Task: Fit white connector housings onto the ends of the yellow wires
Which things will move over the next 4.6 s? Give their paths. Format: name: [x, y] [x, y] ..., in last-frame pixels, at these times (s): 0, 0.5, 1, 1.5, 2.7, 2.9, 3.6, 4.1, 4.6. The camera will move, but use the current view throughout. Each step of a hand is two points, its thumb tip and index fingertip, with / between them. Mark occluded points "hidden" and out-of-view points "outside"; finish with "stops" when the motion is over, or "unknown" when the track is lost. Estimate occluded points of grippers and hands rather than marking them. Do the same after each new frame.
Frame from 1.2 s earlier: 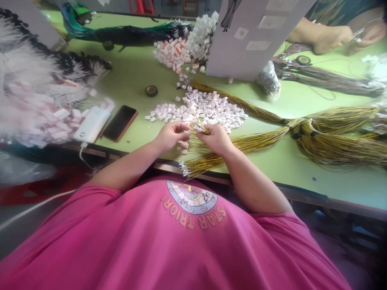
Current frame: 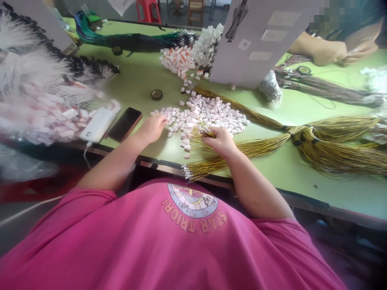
white connector housing: [166, 119] [192, 132] [192, 132] [194, 134] hidden hidden hidden hidden hidden
white connector housing: hidden hidden hidden hidden [159, 119] [171, 122] [197, 133] [197, 133] hidden
left hand: [168, 125]/[168, 126] [194, 139]/[192, 134] [195, 138]/[193, 135] [198, 140]/[195, 139] [157, 124]/[159, 123] [174, 129]/[174, 126] [198, 137]/[196, 133] [201, 137]/[196, 137] [168, 121]/[170, 118]

